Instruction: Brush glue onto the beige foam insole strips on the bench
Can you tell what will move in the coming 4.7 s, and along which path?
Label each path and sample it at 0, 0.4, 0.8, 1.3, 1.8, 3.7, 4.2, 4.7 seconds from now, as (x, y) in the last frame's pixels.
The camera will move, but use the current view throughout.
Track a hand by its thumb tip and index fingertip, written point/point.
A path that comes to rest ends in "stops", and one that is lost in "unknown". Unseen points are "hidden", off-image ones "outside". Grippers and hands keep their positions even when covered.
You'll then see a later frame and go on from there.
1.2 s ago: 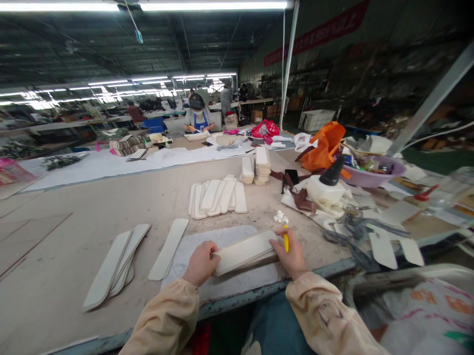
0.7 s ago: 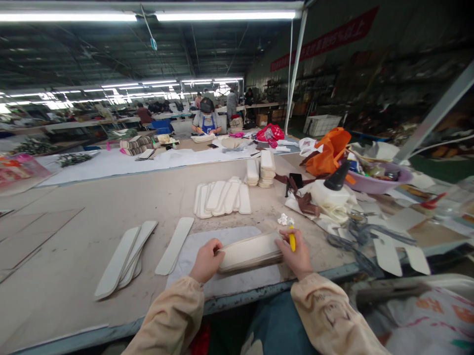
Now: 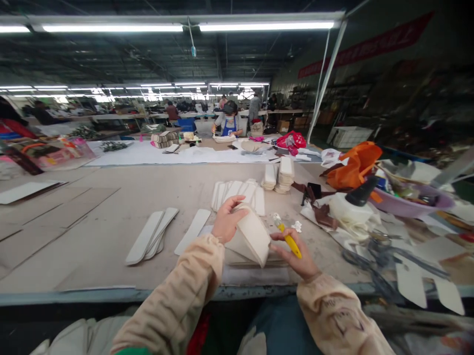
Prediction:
yellow-handled glue brush: (290, 240) (286, 245) (280, 250) (289, 277) (295, 294) hidden hidden (308, 301)
cream foam insole strip: (253, 232) (255, 227) (246, 236) (243, 262) (238, 268) (151, 287) (174, 219) (176, 223)
left hand: (249, 213)/(244, 200) (253, 209)/(242, 193) (225, 209)/(224, 204) (217, 240)/(220, 234) (213, 247)/(213, 247) (145, 269)/(148, 255) (181, 203)/(181, 204) (212, 241)/(226, 225)
right hand: (276, 249)/(284, 240) (271, 254)/(282, 242) (262, 254)/(274, 248) (268, 285)/(283, 270) (269, 299)/(286, 282) unknown

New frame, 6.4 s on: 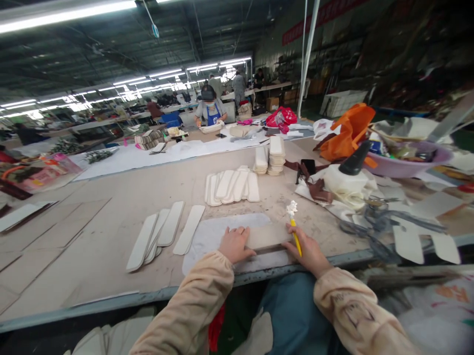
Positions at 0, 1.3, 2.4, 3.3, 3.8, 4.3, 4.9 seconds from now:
yellow-handled glue brush: (295, 237) (242, 241) (254, 241) (299, 234) (274, 253) (246, 247) (251, 247)
left hand: (258, 254)/(252, 229) (236, 259)/(216, 225) (237, 260)/(219, 226) (236, 257)/(222, 226) (237, 259)/(223, 226) stops
right hand: (286, 243)/(287, 235) (236, 237)/(238, 244) (250, 235)/(249, 242) (289, 230)/(290, 235) (265, 253)/(266, 250) (241, 242)/(243, 248) (244, 241)/(246, 248)

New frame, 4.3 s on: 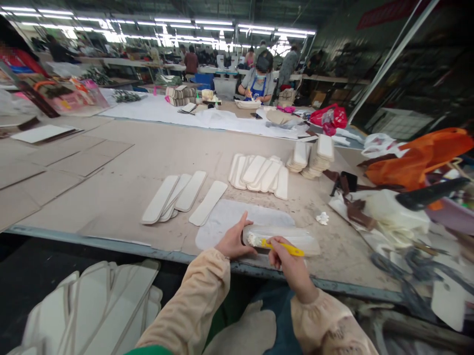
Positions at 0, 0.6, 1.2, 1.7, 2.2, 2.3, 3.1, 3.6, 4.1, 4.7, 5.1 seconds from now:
yellow-handled glue brush: (278, 246) (284, 248) (330, 265) (347, 285) (370, 312) (371, 317) (376, 280) (353, 258) (330, 242) (322, 241) (323, 244)
cream foam insole strip: (209, 202) (209, 202) (209, 202) (209, 202) (213, 198) (212, 198) (273, 239) (290, 240) (282, 237) (278, 238) (277, 238)
left hand: (258, 256)/(247, 211) (258, 254)/(247, 212) (256, 252)/(253, 221) (244, 230)/(237, 209) (210, 214)/(207, 216) (209, 214)/(206, 213) (257, 242)/(264, 231) (255, 234)/(254, 222) (252, 232)/(249, 223) (252, 233)/(249, 224) (250, 231)/(249, 227)
right hand: (275, 239)/(271, 245) (280, 240)/(275, 246) (319, 259)/(315, 256) unknown

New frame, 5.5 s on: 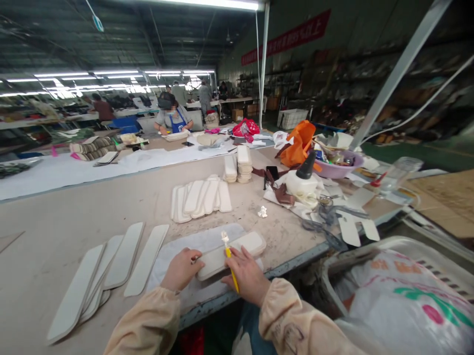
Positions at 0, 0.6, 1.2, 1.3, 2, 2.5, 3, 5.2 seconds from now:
yellow-handled glue brush: (231, 264) (266, 238) (273, 237) (276, 241) (297, 296) (309, 311) (308, 310) (279, 283)
cream foam insole strip: (228, 255) (229, 254) (224, 247) (216, 255) (231, 317) (235, 325) (238, 333) (117, 255)
left hand: (200, 263)/(201, 258) (199, 263)/(200, 260) (201, 244)/(194, 236) (200, 242)/(192, 229) (190, 267)/(192, 259) (197, 274)/(197, 269) (192, 285)/(196, 272) (121, 245)/(117, 240)
right hand: (223, 279)/(225, 268) (257, 240)/(260, 236) (259, 243)/(268, 233) (261, 250)/(271, 238) (273, 304)/(287, 286) (283, 322)/(297, 300) (281, 324)/(295, 295) (274, 291)/(276, 282)

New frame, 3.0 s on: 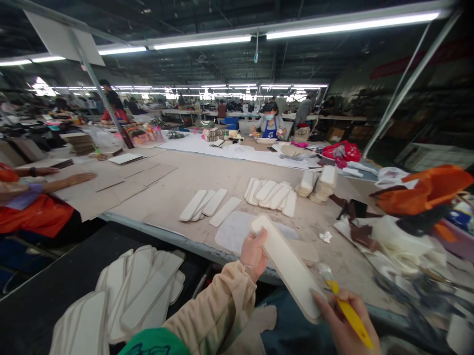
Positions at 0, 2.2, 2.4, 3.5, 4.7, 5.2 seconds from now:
yellow-handled glue brush: (348, 311) (323, 286) (330, 287) (279, 238) (283, 243) (332, 255)
cream foam insole strip: (290, 267) (217, 199) (212, 201) stops
left hand: (269, 229)/(267, 228) (220, 194)/(218, 191) (240, 218)/(239, 206) (259, 249)/(258, 223) unknown
right hand: (317, 298)/(338, 297) (316, 286)/(318, 285) (325, 283)/(323, 277) (275, 233)/(273, 238) (277, 238)/(275, 243) (322, 249)/(321, 253)

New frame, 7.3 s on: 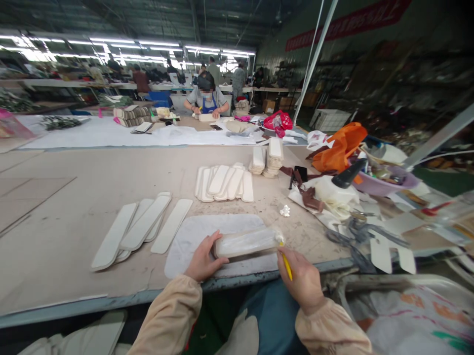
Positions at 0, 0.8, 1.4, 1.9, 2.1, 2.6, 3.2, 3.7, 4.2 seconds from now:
yellow-handled glue brush: (285, 260) (302, 285) (307, 292) (314, 286) (308, 286) (308, 285) (311, 264) (306, 247) (297, 238)
cream foam insole strip: (172, 225) (173, 221) (171, 223) (159, 222) (179, 226) (179, 226) (260, 274) (255, 246) (254, 241)
left hand: (226, 258)/(220, 233) (183, 237)/(179, 231) (171, 238)/(161, 229) (160, 229)/(154, 220) (167, 232)/(166, 229) (163, 236)/(165, 238) (230, 268)/(231, 272) (222, 253)/(222, 237) (226, 245)/(222, 229)
right hand: (279, 259)/(277, 252) (296, 293)/(295, 275) (297, 294)/(295, 281) (301, 286)/(300, 272) (296, 287)/(296, 272) (297, 284)/(296, 270) (298, 261)/(305, 256) (289, 245)/(300, 242) (283, 237)/(291, 235)

